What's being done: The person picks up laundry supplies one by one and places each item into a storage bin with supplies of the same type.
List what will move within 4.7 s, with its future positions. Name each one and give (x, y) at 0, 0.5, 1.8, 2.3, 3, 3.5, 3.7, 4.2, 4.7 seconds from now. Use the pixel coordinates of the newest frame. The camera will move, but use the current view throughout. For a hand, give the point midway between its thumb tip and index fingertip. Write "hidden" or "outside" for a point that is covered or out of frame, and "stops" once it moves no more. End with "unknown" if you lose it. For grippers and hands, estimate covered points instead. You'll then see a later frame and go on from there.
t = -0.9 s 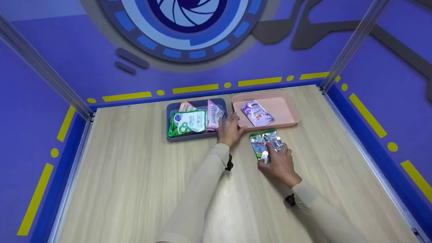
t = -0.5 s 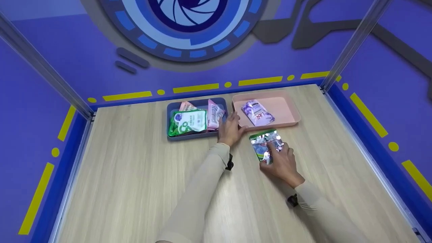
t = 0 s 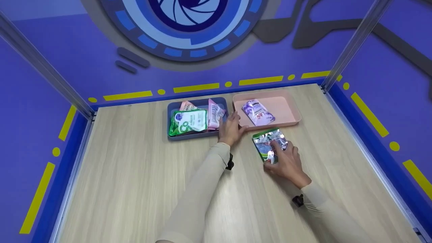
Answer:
shiny green and silver detergent pouch: (271, 144) (275, 143) (282, 131) (283, 122) (279, 110) (271, 102) stops
right hand: (270, 155) (275, 152) (282, 142) (284, 132) (281, 120) (273, 112) stops

